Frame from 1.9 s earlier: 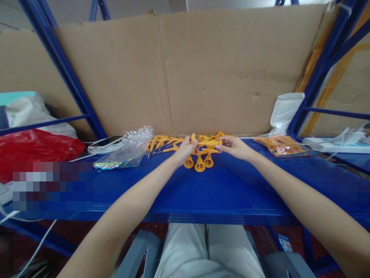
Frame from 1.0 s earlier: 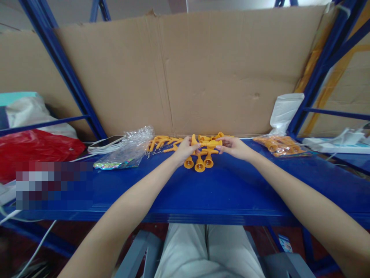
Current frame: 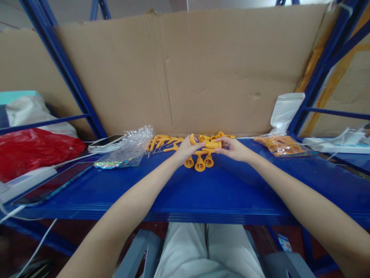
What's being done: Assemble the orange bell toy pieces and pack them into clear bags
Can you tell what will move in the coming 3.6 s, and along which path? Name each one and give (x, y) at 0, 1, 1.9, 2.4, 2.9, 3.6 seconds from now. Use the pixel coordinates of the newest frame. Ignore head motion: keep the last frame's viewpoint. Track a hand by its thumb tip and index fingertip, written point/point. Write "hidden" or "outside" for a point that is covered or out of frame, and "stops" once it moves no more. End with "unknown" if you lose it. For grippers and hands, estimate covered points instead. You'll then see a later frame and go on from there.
orange bell toy with T-handle: (207, 144) (203, 143) (201, 146) (196, 143) (176, 157) (185, 160)
left hand: (204, 143)/(197, 141) (202, 142)/(193, 141) (198, 143)/(191, 143) (190, 138)/(188, 139) (179, 140)/(176, 147) (188, 150)/(186, 153)
right hand: (214, 150)/(212, 144) (213, 148)/(209, 143) (209, 150)/(208, 145) (211, 151)/(209, 141) (215, 149)/(212, 142) (215, 154)/(210, 154)

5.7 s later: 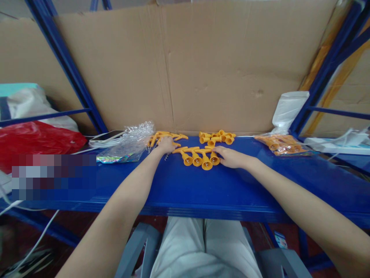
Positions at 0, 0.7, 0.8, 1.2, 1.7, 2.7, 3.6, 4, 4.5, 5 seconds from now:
orange T-handle with metal spiral: (172, 147) (172, 136) (174, 132) (181, 135) (192, 141) (192, 140) stops
orange bell-shaped sleeve: (229, 139) (229, 139) (229, 140) (229, 142) (234, 141) (232, 138) (221, 139) stops
left hand: (179, 145)/(173, 141) (171, 126)/(170, 133) (169, 123)/(171, 132) (180, 129)/(182, 133) (191, 137)/(193, 140) (189, 137)/(190, 138) (196, 138)/(190, 138) (199, 139)/(190, 138) stops
right hand: (218, 158)/(209, 153) (230, 143)/(228, 135) (227, 145)/(225, 139) (225, 145)/(227, 137) (233, 144)/(235, 139) (231, 141)/(234, 135) (225, 138)/(223, 137) (221, 141)/(219, 136) stops

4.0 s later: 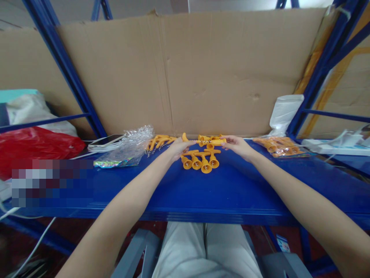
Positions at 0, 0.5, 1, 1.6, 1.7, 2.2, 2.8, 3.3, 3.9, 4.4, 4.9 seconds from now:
orange T-handle with metal spiral: (189, 141) (189, 141) (189, 142) (193, 142) (192, 142) (193, 142) (193, 143) (194, 142) stops
left hand: (198, 142)/(190, 142) (197, 142)/(189, 142) (200, 143)/(188, 142) (203, 143)/(193, 144) (203, 143)/(193, 144) (203, 143)/(195, 144) (203, 143)/(197, 144) (203, 140)/(197, 143) (197, 139)/(195, 145) stops
right hand: (220, 144)/(218, 139) (219, 145)/(217, 138) (218, 145)/(216, 138) (215, 145)/(212, 140) (214, 145)/(212, 139) (215, 138)/(217, 148) (213, 143)/(212, 149) (213, 142)/(212, 141) (216, 140)/(217, 143) (219, 139)/(220, 145) (221, 131)/(221, 142)

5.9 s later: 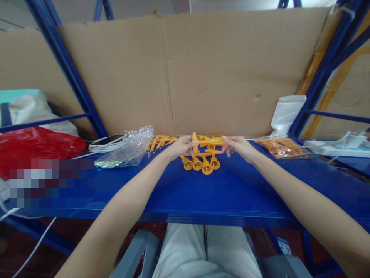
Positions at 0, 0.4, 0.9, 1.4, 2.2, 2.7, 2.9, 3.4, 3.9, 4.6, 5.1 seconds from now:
orange T-handle with metal spiral: (198, 142) (198, 142) (198, 143) (196, 143) (173, 137) (172, 149) (171, 153) (178, 152) stops
orange bell-shaped sleeve: (219, 142) (217, 142) (217, 143) (214, 143) (179, 149) (173, 159) (170, 163) (179, 162) stops
orange bell-shaped sleeve: hidden hidden hidden hidden (212, 146) (212, 146) (212, 146) (212, 146) (212, 146) (212, 145) (218, 143)
left hand: (197, 143)/(196, 145) (198, 143)/(196, 145) (197, 143)/(196, 145) (196, 144)/(194, 146) (172, 130)/(170, 135) unknown
right hand: (220, 136)/(223, 147) (218, 137)/(219, 144) (217, 139)/(220, 146) (217, 144)/(216, 143) (220, 151)/(217, 146) (221, 153)/(218, 148) (220, 154)/(217, 150) (222, 158)/(215, 158) (225, 155)/(219, 158) (210, 146)/(208, 144) (220, 145)/(217, 141)

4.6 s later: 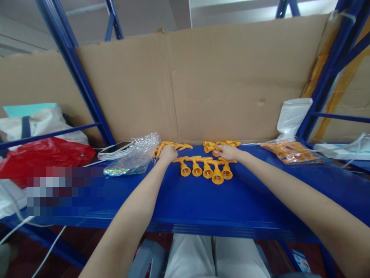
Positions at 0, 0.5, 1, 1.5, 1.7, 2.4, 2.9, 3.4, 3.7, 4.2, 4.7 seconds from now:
orange T-handle with metal spiral: (184, 147) (186, 146) (189, 147) (194, 131) (193, 134) (198, 146) (198, 146) (203, 148) stops
orange bell-shaped sleeve: (217, 151) (223, 148) (231, 150) (232, 146) (230, 143) (226, 145) (226, 145) (224, 148) stops
left hand: (175, 151)/(175, 153) (183, 143)/(187, 140) (188, 150)/(191, 147) (191, 129)/(190, 125) (192, 133)/(191, 132) (200, 146)/(197, 148) (201, 146)/(197, 148) (205, 149)/(203, 151) (205, 148)/(202, 150) stops
right hand: (215, 152)/(212, 149) (225, 150)/(221, 146) (228, 153)/(228, 149) (228, 149)/(229, 144) (228, 147)/(229, 142) (227, 149)/(224, 142) (226, 150)/(223, 142) (223, 152)/(219, 144) stops

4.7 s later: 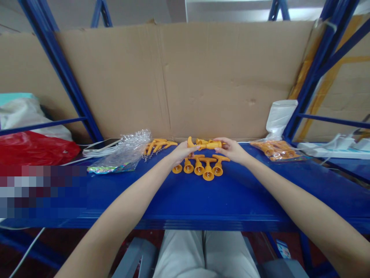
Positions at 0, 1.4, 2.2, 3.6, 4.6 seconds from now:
left hand: (201, 146)/(197, 148) (193, 142)/(193, 148) stops
right hand: (214, 149)/(211, 140) (216, 147)/(214, 137) (218, 136)/(220, 153) (217, 143)/(219, 150) (215, 141)/(220, 152)

